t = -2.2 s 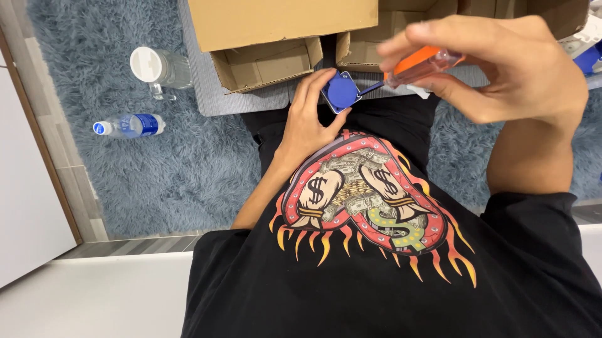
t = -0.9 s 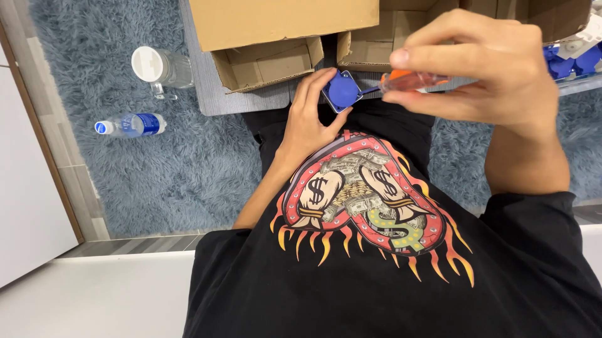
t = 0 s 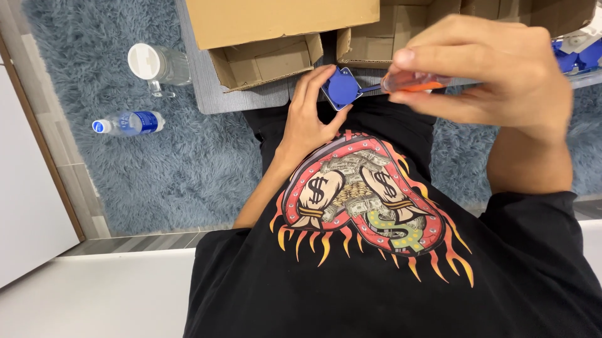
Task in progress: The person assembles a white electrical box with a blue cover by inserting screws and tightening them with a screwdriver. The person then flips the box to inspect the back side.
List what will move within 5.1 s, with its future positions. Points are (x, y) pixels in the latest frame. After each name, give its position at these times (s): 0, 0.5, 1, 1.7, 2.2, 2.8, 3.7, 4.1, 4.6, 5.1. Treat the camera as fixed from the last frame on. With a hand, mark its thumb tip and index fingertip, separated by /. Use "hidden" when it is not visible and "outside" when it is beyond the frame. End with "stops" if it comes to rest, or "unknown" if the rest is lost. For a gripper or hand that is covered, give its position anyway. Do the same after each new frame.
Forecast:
orange-handled screwdriver: (403, 84) (396, 71) (403, 72) (401, 79) (410, 71) (405, 74) (410, 75) (404, 81) (405, 69) (401, 75)
right hand: (391, 95)/(400, 56) (382, 92)/(405, 31) (369, 76)/(402, 41) (379, 89)/(394, 54) (413, 75)/(403, 39) (363, 77)/(397, 39) (356, 93)/(408, 37) (417, 78)/(396, 51) (365, 66)/(400, 30) (406, 73)/(395, 44)

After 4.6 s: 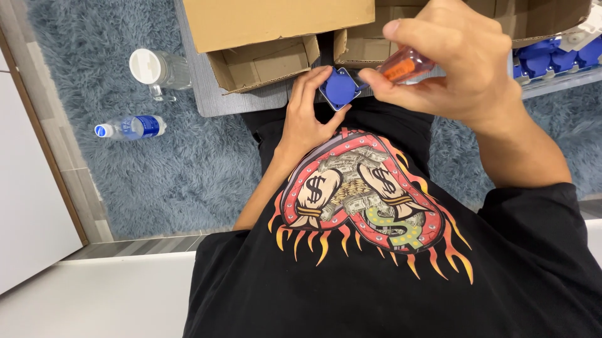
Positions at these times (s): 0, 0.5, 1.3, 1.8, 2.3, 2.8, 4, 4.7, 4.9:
orange-handled screwdriver: (397, 69) (392, 75) (394, 66) (398, 59) (382, 27) (335, 30) (429, 13) (437, 21) (449, 31)
small metal screw: hidden hidden hidden hidden hidden hidden (275, 61) (280, 74) (302, 84)
left hand: (348, 103)/(329, 70) (347, 104)/(328, 70) (347, 104)/(327, 71) (346, 105)/(326, 72) (353, 105)/(323, 74) (348, 101)/(317, 77) (279, 66)/(270, 47) (286, 74)/(284, 65) (308, 86)/(304, 76)
right hand: (358, 67)/(390, 32) (397, 73)/(384, 45) (400, 71)/(394, 27) (368, 62)/(410, 11) (391, 15)/outside (331, 35)/outside (472, 6)/outside (485, 16)/outside (494, 28)/outside

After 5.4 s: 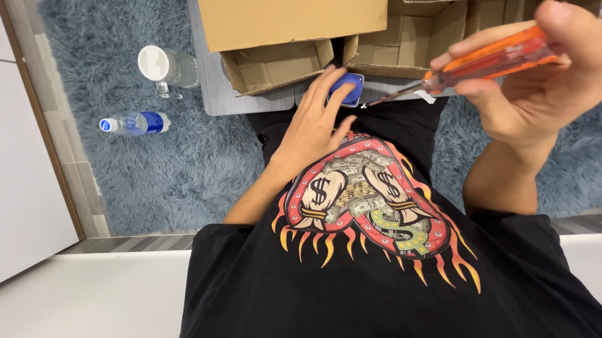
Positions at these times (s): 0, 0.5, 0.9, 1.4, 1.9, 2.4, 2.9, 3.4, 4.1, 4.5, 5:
orange-handled screwdriver: (466, 69) (459, 60) (440, 62) (436, 61) (426, 63) (426, 63) (424, 63) (425, 62) (419, 65) (421, 66) (412, 69)
small metal screw: (364, 105) (372, 93) (375, 91) hidden hidden hidden hidden hidden hidden hidden hidden
right hand: (465, 82)/(550, 11) (450, 70)/(523, 10) (436, 71)/(490, 9) (393, 69)/(457, 16) (435, 66)/(437, 13) (390, 67)/(431, 22) (426, 71)/(436, 12) (381, 67)/(433, 20) (396, 79)/(417, 34) (368, 80)/(426, 21) (401, 81)/(410, 33)

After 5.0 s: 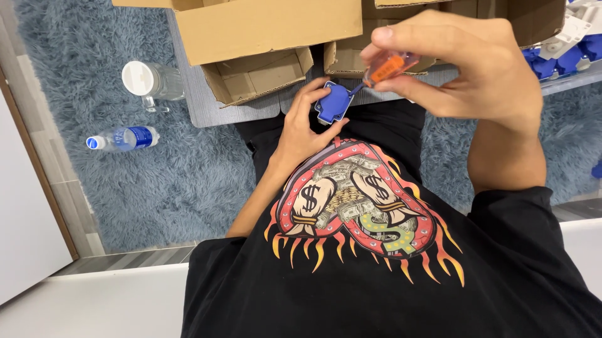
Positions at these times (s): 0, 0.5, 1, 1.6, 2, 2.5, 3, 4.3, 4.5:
right hand: (375, 82)/(377, 36) (341, 80)/(394, 29) (374, 94)/(376, 42) (350, 90)/(388, 28) (385, 81)/(379, 32) (350, 69)/(387, 29) (393, 78)/(375, 39) (359, 73)/(375, 31) (354, 60)/(387, 28)

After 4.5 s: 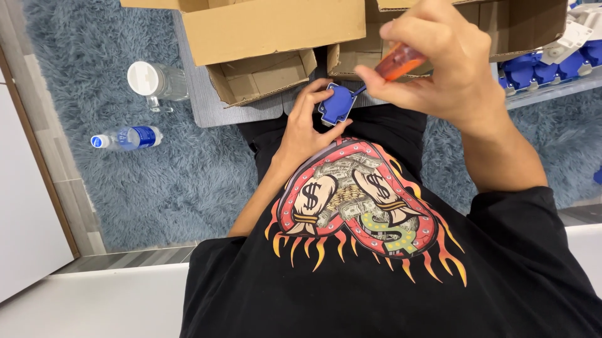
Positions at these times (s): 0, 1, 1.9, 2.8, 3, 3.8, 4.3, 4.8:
orange-handled screwdriver: (393, 66) (387, 73) (387, 75) (355, 38) (296, 46) (315, 45) (317, 40) (309, 50)
left hand: (350, 122)/(331, 92) (349, 121)/(330, 93) (349, 121)/(329, 94) (347, 121)/(329, 94) (347, 120)/(329, 94) (343, 113)/(327, 88) (343, 119)/(323, 100) (243, 105)/(246, 108)
right hand: (357, 63)/(391, 30) (353, 82)/(380, 39) (366, 89)/(378, 46) (375, 20)/outside (300, 42)/(318, 15) (312, 49)/(319, 17) (316, 46)/(323, 11) (308, 52)/(306, 23)

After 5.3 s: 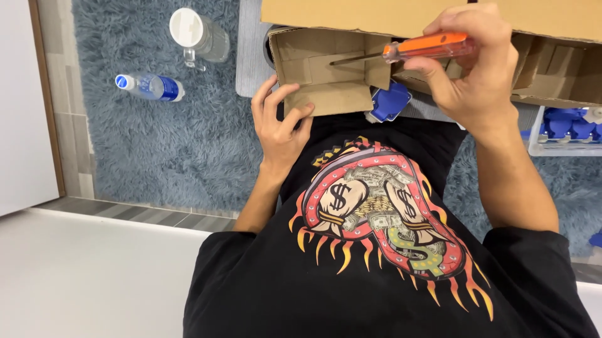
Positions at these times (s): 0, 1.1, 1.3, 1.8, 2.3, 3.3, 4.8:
orange-handled screwdriver: (406, 51) (500, 72) (509, 85) (519, 93) (547, 126) (538, 118) (512, 118)
white electrical box with blue cover: (389, 101) (389, 101) (389, 101) (389, 101) (389, 101) (398, 115) (402, 116)
small open cardboard box: (327, 71) (340, 71) stops
small metal screw: hidden (350, 69) (353, 82) (356, 87) (383, 101) (443, 130) hidden
left hand: (305, 99)/(306, 111) (342, 86)/(327, 58) (359, 87)/(353, 66) (355, 87)/(355, 83) (391, 134)/(394, 125) (402, 134)/(395, 95) (405, 137)/(396, 98)
right hand: (406, 63)/(447, 25) (555, 86)/outside (569, 101)/outside (580, 111)/outside (577, 148)/outside (525, 134)/outside (473, 117)/(532, 83)

